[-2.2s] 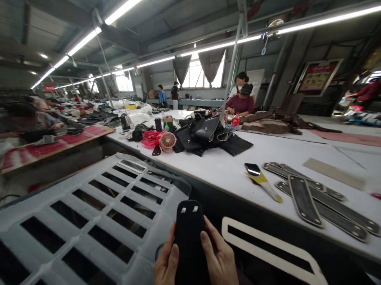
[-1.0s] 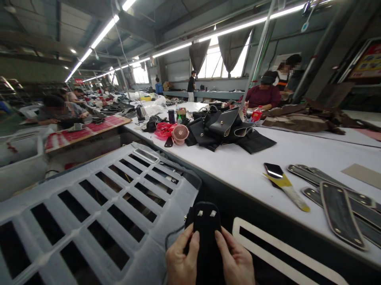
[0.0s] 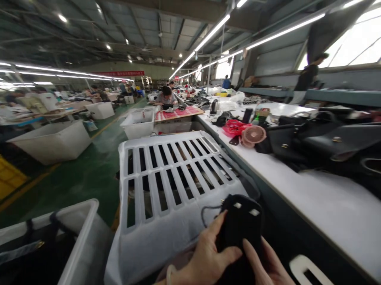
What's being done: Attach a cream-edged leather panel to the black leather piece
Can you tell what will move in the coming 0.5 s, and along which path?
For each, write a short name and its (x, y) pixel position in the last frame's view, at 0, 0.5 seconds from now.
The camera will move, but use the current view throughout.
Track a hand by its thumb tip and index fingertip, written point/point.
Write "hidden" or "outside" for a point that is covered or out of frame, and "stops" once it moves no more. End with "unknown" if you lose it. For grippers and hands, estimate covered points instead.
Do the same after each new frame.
left hand: (240, 253)/(231, 215) (223, 247)/(221, 227)

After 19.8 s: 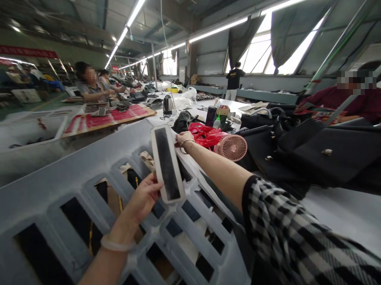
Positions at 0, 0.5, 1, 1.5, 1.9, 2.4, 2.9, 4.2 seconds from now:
black leather piece with cream-edged panel: (167, 164) (147, 151) (199, 183) (243, 248) hidden hidden hidden hidden
large grey slotted sheet: (119, 214) (118, 236) outside outside hidden hidden hidden hidden
left hand: (165, 187)/(165, 179) (141, 164)/(145, 156) (204, 254)/(203, 220) outside/(218, 274) outside unknown
right hand: (175, 133)/(178, 134) (202, 194)/(203, 184) (195, 203)/(208, 173) (255, 245)/(247, 221) unknown

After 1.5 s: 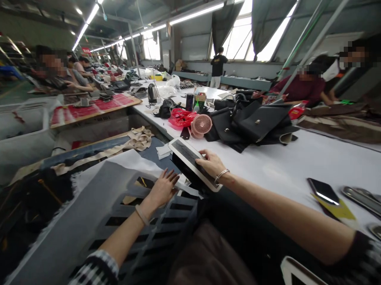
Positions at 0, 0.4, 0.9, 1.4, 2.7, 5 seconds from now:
black leather piece with cream-edged panel: (193, 165) (258, 194) outside hidden outside outside
large grey slotted sheet: (119, 222) (203, 221) stops
left hand: (180, 194)/(183, 181) (227, 187)/(227, 183) outside unknown
right hand: (198, 161)/(198, 155) (279, 188)/(268, 181) outside unknown

